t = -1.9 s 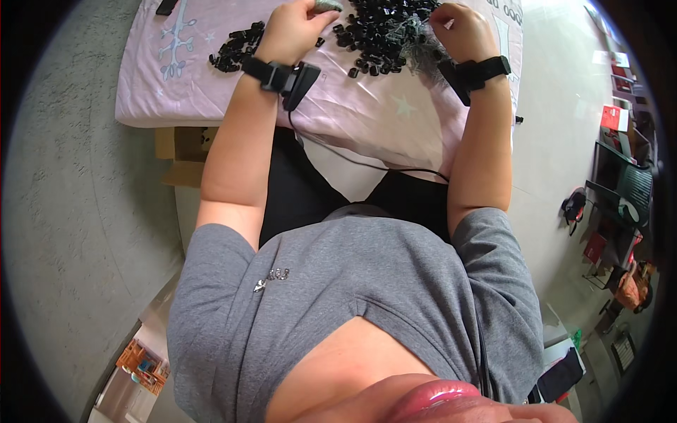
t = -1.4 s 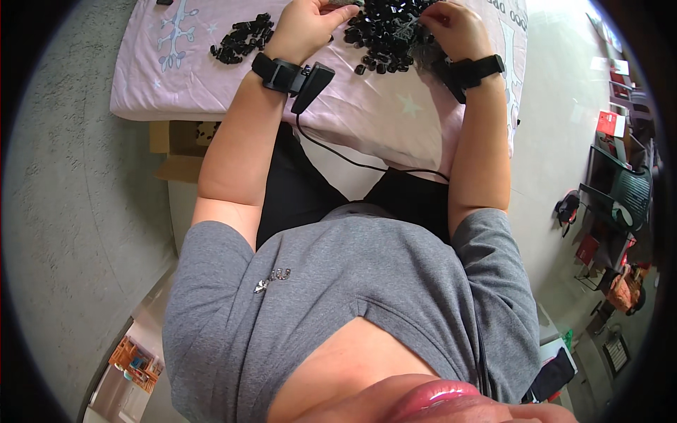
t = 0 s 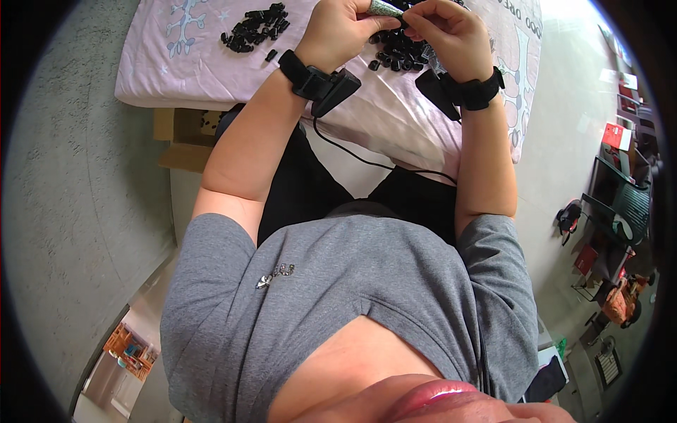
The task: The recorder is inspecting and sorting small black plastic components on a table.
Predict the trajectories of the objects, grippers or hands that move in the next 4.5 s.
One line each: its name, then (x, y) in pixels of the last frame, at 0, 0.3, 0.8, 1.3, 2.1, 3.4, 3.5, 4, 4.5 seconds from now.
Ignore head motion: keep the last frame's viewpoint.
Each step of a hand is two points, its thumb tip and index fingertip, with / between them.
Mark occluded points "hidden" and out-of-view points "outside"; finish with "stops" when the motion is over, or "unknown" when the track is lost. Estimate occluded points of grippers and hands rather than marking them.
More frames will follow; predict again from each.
small black plastic component: hidden hidden hidden hidden (389, 2) (389, 0) (388, 1) (387, 7) outside
left hand: (392, 23)/(398, 20) (393, 13)/(402, 14) outside outside (379, 6)/outside (386, 7)/(392, 5) (388, 9)/(393, 5) (386, 16)/(384, 11) (363, 0)/outside
right hand: (408, 17)/(407, 19) (412, 11)/(407, 6) outside (417, 4)/outside (401, 12)/(394, 8) (399, 9)/outside (399, 10)/outside (398, 14)/(385, 3) (440, 34)/(421, 19)

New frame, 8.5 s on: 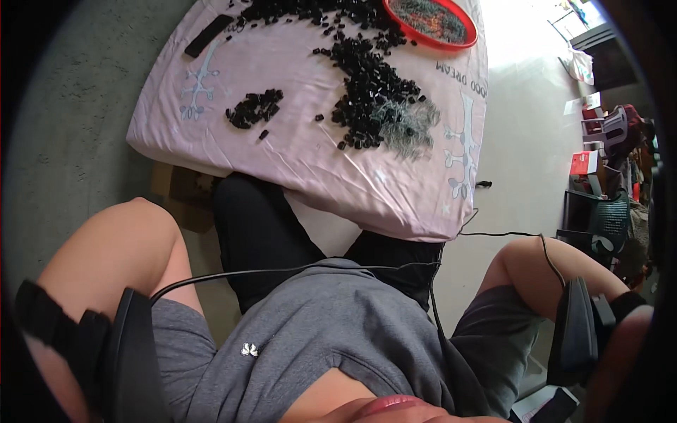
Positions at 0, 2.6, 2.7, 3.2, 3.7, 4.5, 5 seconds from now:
small black plastic component: hidden hidden hidden hidden (333, 61) (358, 92) hidden
thin metal wire clip: hidden hidden hidden hidden hidden (375, 97) (396, 92)

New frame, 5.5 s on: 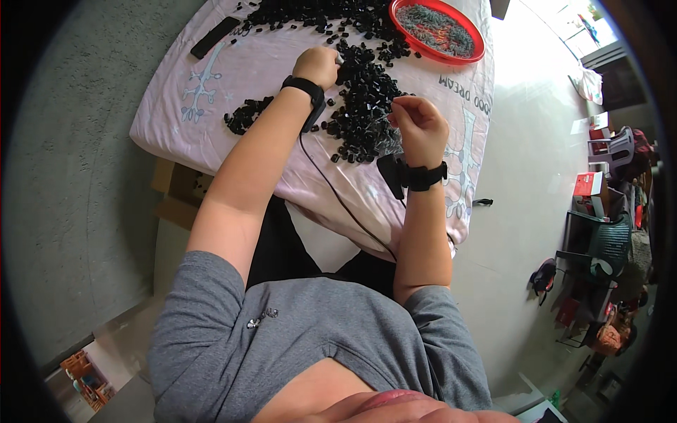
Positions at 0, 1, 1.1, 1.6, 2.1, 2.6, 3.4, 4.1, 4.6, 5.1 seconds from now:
small black plastic component: hidden hidden hidden hidden hidden hidden (340, 114) (346, 108) (350, 107) (358, 112)
thin metal wire clip: (385, 107) (363, 110) (362, 110) (361, 113) (361, 114) (370, 105) (352, 114) (353, 114) (356, 113) (361, 114)
left hand: (336, 67)/(333, 64) (341, 106)/(353, 104) (339, 105)/(352, 102) (340, 107)/(348, 100) (347, 112)/(353, 106) (333, 97)/(342, 98) (332, 111)/(338, 109) (333, 105)/(344, 104) (335, 107)/(344, 101) (347, 116)/(352, 107)
right hand: (393, 107)/(393, 103) (368, 114)/(367, 107) (365, 114)/(366, 106) (364, 115)/(365, 110) (365, 115)/(366, 109) (376, 110)/(374, 98) (359, 118)/(359, 111) (358, 118)/(357, 109) (361, 117)/(362, 112) (362, 117)/(365, 110)

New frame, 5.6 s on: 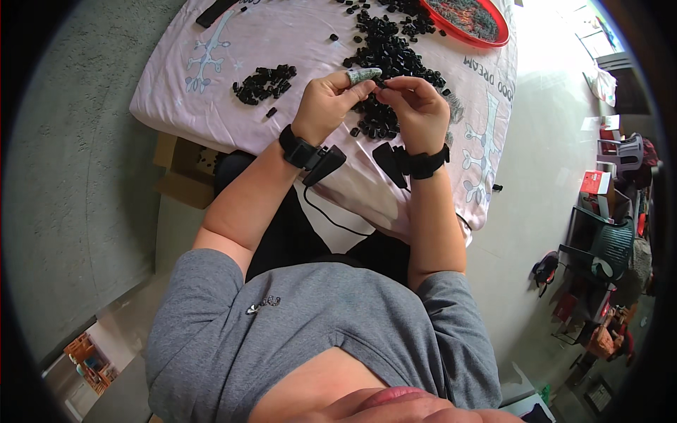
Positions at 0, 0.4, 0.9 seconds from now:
left hand: (370, 88)/(373, 77) (373, 93)/(377, 86) (373, 102)/(372, 107)

